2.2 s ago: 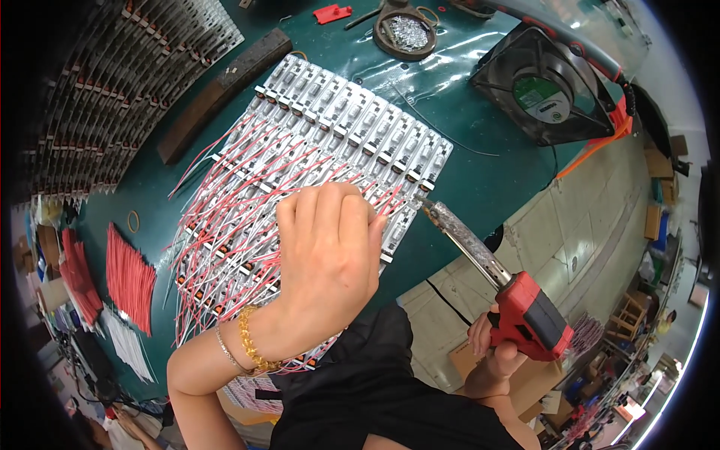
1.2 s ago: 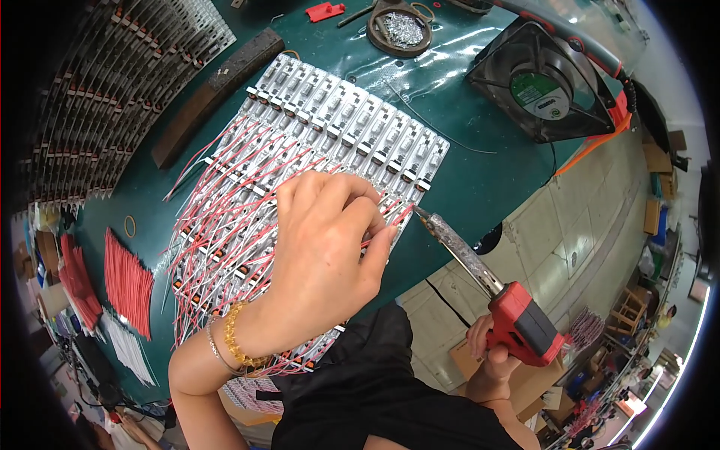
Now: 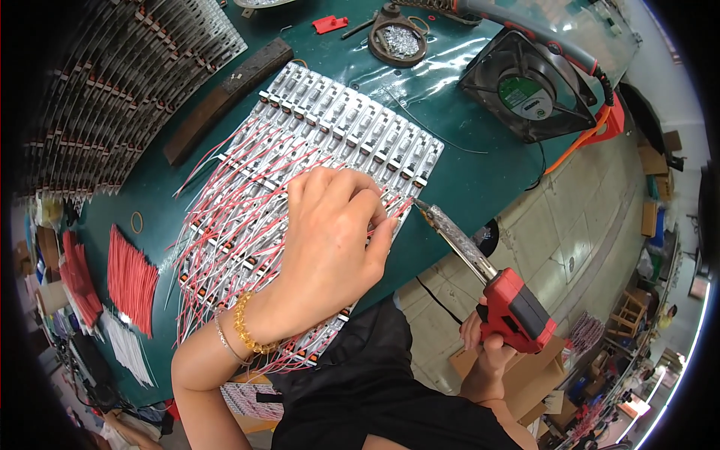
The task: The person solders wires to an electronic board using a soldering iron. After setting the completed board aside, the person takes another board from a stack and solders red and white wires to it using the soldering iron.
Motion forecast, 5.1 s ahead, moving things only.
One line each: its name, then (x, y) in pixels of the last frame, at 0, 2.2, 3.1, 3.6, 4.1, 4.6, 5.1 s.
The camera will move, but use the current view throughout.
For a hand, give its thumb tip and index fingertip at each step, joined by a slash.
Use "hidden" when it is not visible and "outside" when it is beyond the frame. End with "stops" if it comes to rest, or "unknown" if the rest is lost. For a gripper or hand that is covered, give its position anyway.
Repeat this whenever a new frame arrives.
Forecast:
red soldering gun: (503, 290) (509, 290) (506, 290) (531, 296) (636, 192) outside (541, 297)
right hand: (493, 346)/(479, 289) (496, 346)/(481, 302) (488, 348)/(480, 298) (506, 351)/(507, 291) (585, 306)/(586, 176) (439, 27)/(438, 61) (533, 354)/(511, 293)

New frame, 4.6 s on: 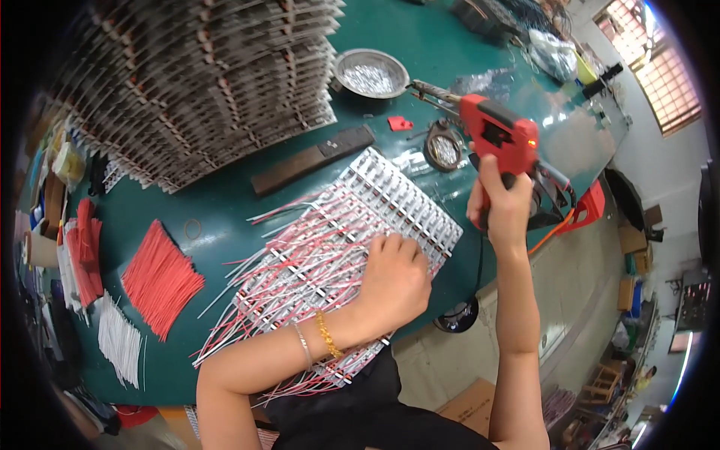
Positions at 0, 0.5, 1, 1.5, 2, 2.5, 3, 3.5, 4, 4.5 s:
red soldering gun: (484, 121) (520, 337) (501, 333) (506, 338) (497, 339) (498, 341) (497, 347) (502, 342) (497, 340) (505, 331)
right hand: (483, 157)/(474, 176) (517, 376)/(497, 338) (501, 372)/(476, 345) (502, 375)/(479, 343) (495, 374)/(472, 338) (493, 378)/(476, 352) (480, 383)/(478, 355) (494, 376)/(475, 339) (493, 376)/(468, 351) (498, 366)/(479, 330)

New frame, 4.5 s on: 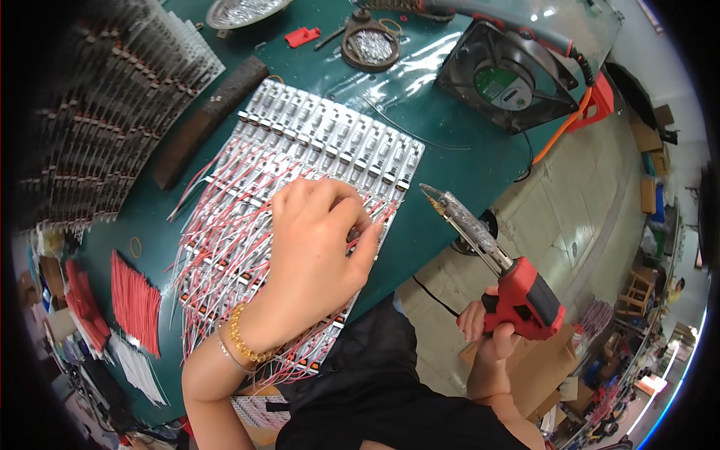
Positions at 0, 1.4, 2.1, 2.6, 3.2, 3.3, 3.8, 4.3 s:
red soldering gun: (516, 279) hidden (544, 188) (536, 202) (494, 217) (496, 215) (534, 250) (553, 273)
circuit board with red and white wires: (296, 216) (170, 419) (279, 406) (267, 420) stops
left hand: (370, 226)/(357, 232) (168, 446)/(154, 427) (297, 425)/(297, 421) outside unknown
right hand: (509, 333)/(483, 277) (578, 235)/(528, 245) (556, 205)/(511, 229) (509, 239)/(503, 193) (474, 252)/(470, 213) (475, 252)/(469, 212) (496, 282)/(499, 234) (507, 291)/(523, 253)

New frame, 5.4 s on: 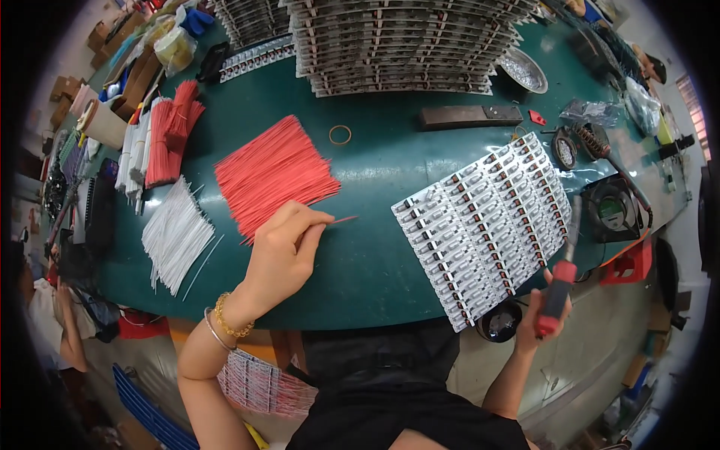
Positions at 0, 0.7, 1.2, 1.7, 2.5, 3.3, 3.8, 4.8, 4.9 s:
red soldering gun: (559, 281) (497, 302) (498, 312) (507, 304) (539, 334) (489, 309) (490, 313) (511, 324) (512, 327)
single red wire: (321, 224) (348, 240) (348, 241) (344, 240) stops
small bunch of red wires: hidden hidden hidden hidden (280, 180) (355, 240) (354, 241) (339, 218) (351, 235)
left hand: (326, 224)/(330, 216) (373, 235)/(364, 236) (371, 237)/(367, 235) (372, 238)/(366, 234) (284, 180)/(284, 176) (382, 234)/(368, 234) (383, 234)/(370, 234) (365, 216)/(352, 213) (374, 229)/(363, 226)
right hand: (536, 293)/(558, 280) (490, 361)/(478, 326) (463, 360)/(482, 337) (490, 358)/(479, 305) (498, 333)/(523, 314) (476, 361)/(465, 343) (460, 357)/(466, 344) (496, 373)/(483, 318) (496, 376)/(484, 319)

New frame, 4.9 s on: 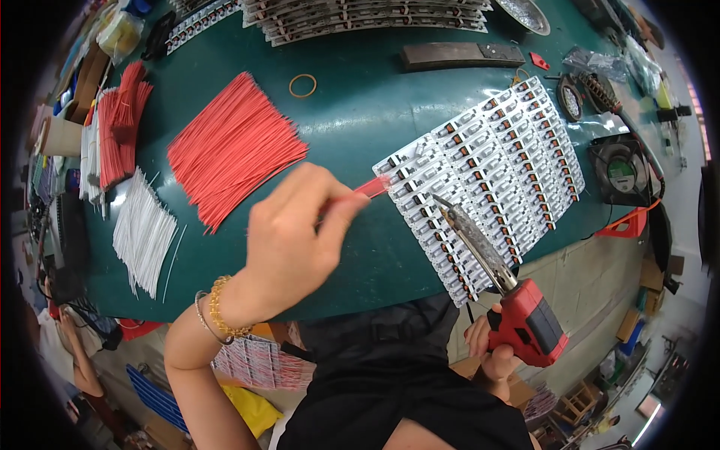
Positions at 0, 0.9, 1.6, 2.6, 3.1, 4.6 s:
red soldering gun: (520, 301) (489, 304) (514, 313) (502, 316) (503, 325) (521, 333)
small bunch of red wires: (326, 208) (335, 227) (344, 233) (340, 235) (344, 242) (357, 260)
left hand: (354, 198)/(340, 196) (368, 217)/(358, 219) (385, 226)/(370, 225) (376, 225)/(364, 227) (380, 234)/(377, 230) (392, 249)/(386, 250)
right hand: (504, 359)/(488, 290) (457, 345)/(467, 332) (496, 356)/(482, 333) (458, 352)/(461, 344) (464, 351)/(465, 342) (507, 383)/(490, 317)

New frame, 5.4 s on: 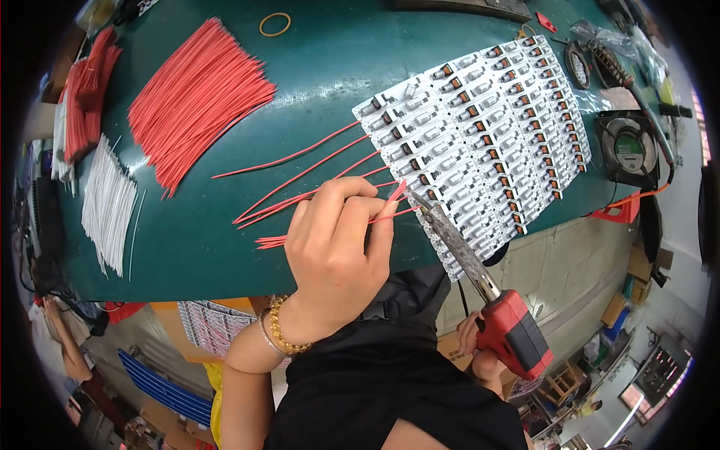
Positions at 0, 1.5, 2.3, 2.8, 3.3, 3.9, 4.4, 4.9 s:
red soldering gun: (504, 312) (507, 326) (511, 330) (493, 327) (501, 332) (497, 330) (501, 333) (500, 338)
small bunch of red wires: (335, 229) (338, 234) (347, 241) (344, 241) (342, 241) (346, 252) stops
left hand: (385, 207)/(375, 213) (390, 221)/(384, 226) (398, 238)/(393, 237) unknown
right hand: (457, 337)/(460, 336) (474, 357)/(475, 364) (488, 368)/(477, 327) (456, 346)/(464, 344) (479, 363)/(472, 369) (456, 349)/(459, 345) (457, 348)/(461, 341) (462, 365)/(464, 363)

